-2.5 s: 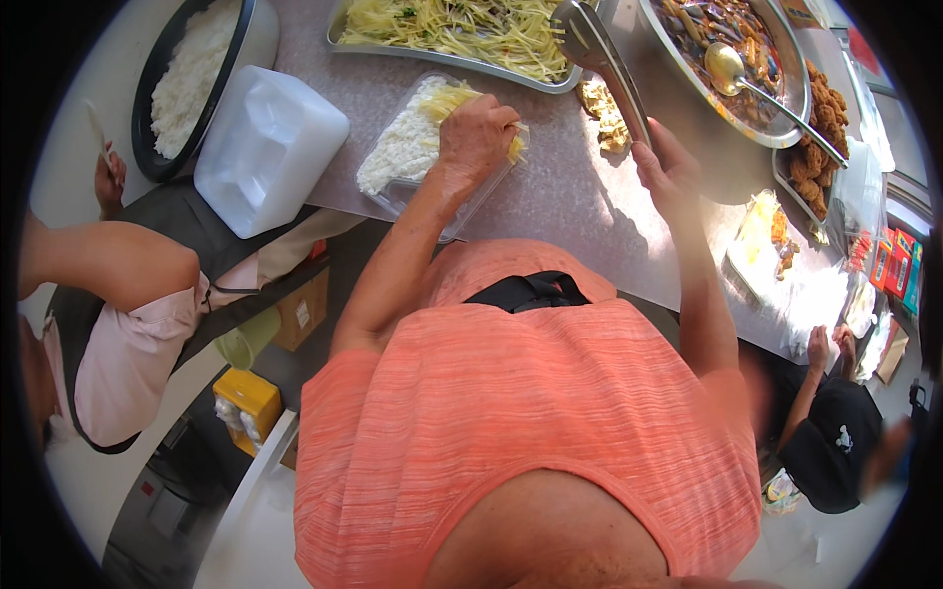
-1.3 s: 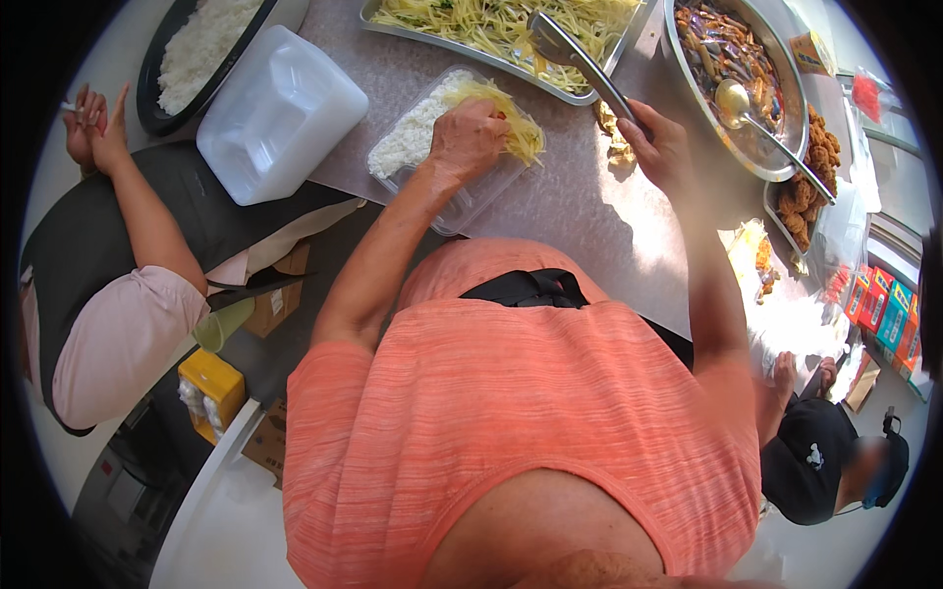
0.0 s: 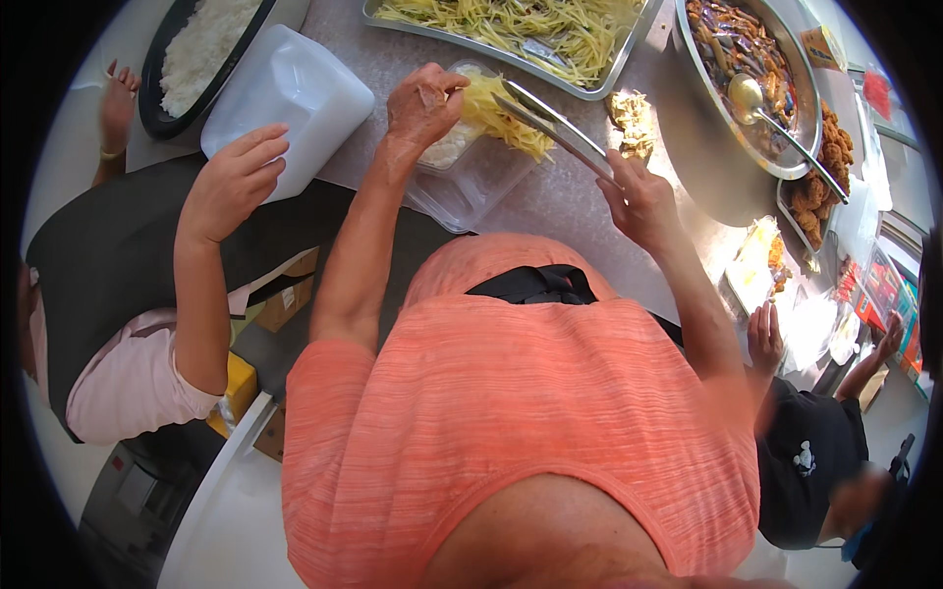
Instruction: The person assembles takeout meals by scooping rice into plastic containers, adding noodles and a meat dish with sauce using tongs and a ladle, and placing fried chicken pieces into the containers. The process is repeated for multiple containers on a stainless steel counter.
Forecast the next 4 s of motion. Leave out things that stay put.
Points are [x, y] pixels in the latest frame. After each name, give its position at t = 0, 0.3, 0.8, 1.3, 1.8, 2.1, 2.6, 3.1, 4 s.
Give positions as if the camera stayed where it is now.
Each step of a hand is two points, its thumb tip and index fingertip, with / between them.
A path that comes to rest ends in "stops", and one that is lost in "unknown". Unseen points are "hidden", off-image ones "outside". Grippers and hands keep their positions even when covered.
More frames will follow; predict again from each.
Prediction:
metal tongs: [560, 130] [581, 115] [578, 94] [584, 71] [577, 65] stops
clear plastic meal container with rice: [471, 147] [471, 147] [467, 151] [465, 156] [543, 207] [636, 197] [639, 187] [633, 200] [631, 197]
metal ladle: [781, 130] [781, 130] [781, 130] [781, 130] [781, 130] [781, 130] [784, 117] [768, 129] [761, 122]
left hand: [462, 89]/[467, 83] [499, 86]/[500, 82] [427, 93]/[430, 81] [407, 114]/[409, 87] [472, 217]/[445, 165] [572, 255]/[542, 212] [543, 188]/[541, 175] [561, 237]/[557, 226] [566, 240]/[560, 229]
right hand: [604, 183]/[610, 157] [613, 174]/[620, 153] [605, 153]/[618, 135] [616, 115]/[639, 95] [679, 178]/[694, 166] [754, 180]/[752, 173] [842, 160]/[836, 149] [781, 164]/[786, 155] [798, 152]/[787, 141]

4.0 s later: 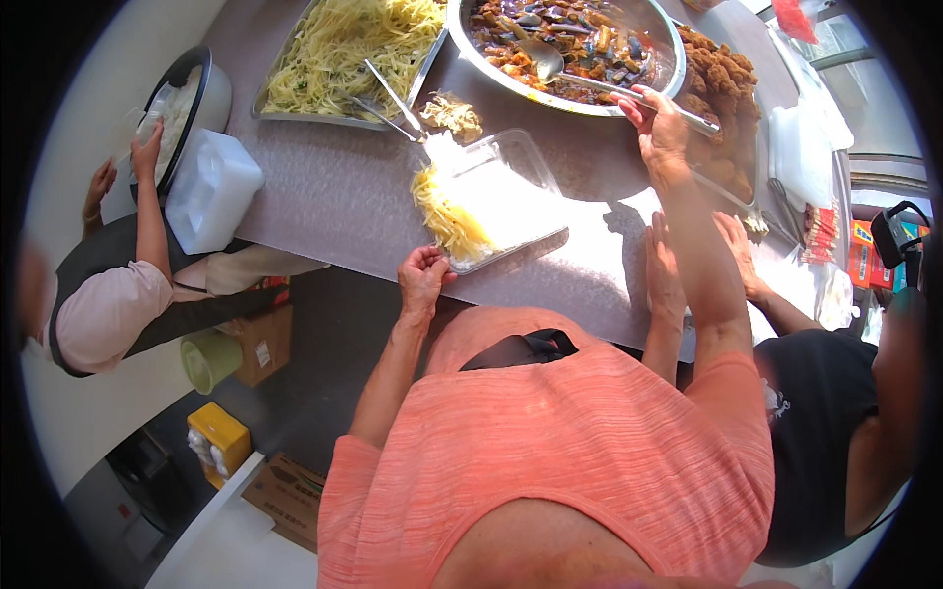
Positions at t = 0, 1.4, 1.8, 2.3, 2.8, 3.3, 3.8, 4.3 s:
clear plastic meal container with rice: [491, 202] [469, 191] stops
metal ladle: [604, 85] [543, 202] [524, 201] [534, 216] [539, 206] [556, 223] [556, 206] [545, 90]
left hand: [445, 257]/[441, 250] [419, 241]/[418, 235] [419, 239]/[417, 234] [417, 240]/[415, 234] [456, 182]/[453, 172] [480, 134]/[478, 135] [418, 159]/[410, 142] [357, 203]/[350, 197]
right hand: [644, 89]/[632, 87] [560, 243]/[559, 229] [526, 250]/[523, 234] [542, 269]/[537, 254] [544, 248]/[541, 233] [567, 270]/[565, 256] [568, 255]/[568, 242] [557, 111]/[556, 98]

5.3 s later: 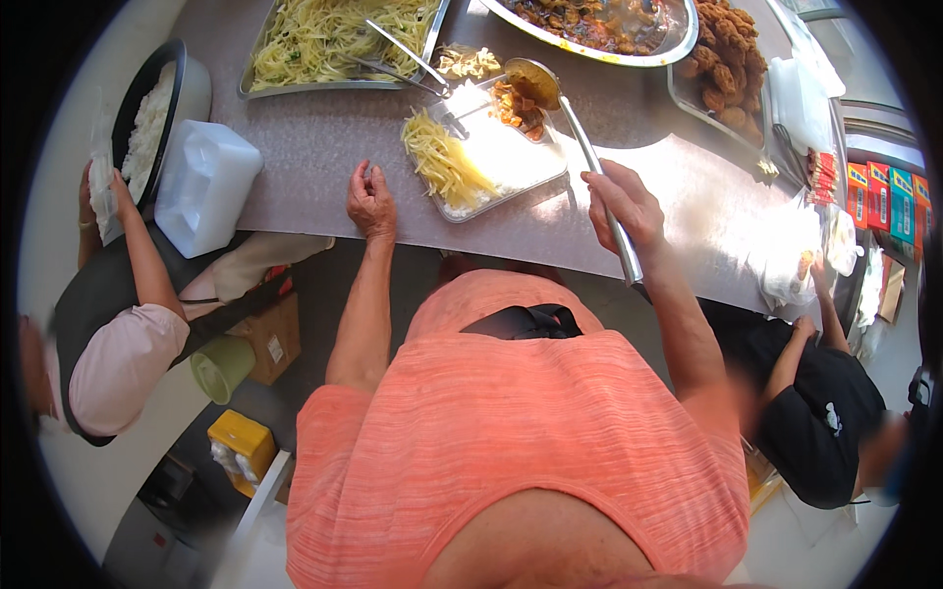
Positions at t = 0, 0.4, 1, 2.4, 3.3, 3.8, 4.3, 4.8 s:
clear plastic meal container with rice: [488, 149] [488, 149] [487, 148] [562, 156] [663, 179] [679, 179] stops
metal ladle: [581, 144] [591, 151] [602, 50] outside stops
crumpled stained napkin: [467, 62] [467, 62] [467, 62] [467, 62] [467, 62] [425, 66] [414, 105] [414, 124]
left hand: [375, 167]/[365, 161] [393, 171]/[388, 162] [415, 195]/[397, 170] [489, 174]/[489, 143] [611, 178]/[612, 146] [465, 194]/[460, 179] [374, 159]/[367, 144] [362, 124]/[357, 121]
right hand: [599, 200]/[595, 178] [610, 194]/[611, 178] [641, 106]/[646, 82] [560, 128]/[563, 114] [620, 130]/[624, 112] [460, 104]/[449, 77] [448, 118]/[440, 110] [449, 148]/[448, 138]

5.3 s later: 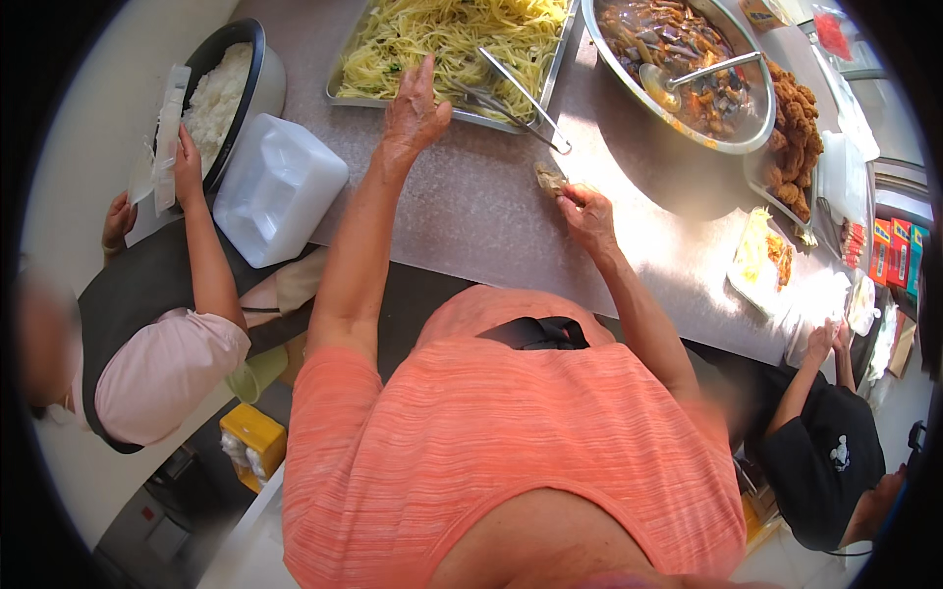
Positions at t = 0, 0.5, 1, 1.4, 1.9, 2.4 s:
crumpled stained napkin: [551, 180] [504, 203] [521, 235] [528, 239] [442, 137] [529, 186]
left hand: [439, 96]/[430, 54] [487, 198]/[492, 191] [512, 238]/[517, 222] [535, 245]/[530, 231] [434, 131]/[426, 129] [513, 190]/[515, 178]
right hand: [561, 201]/[562, 194] [517, 213]/[510, 195] [524, 231]/[521, 225] [539, 233]/[528, 226] [580, 237]/[572, 229] [577, 238]/[571, 230]

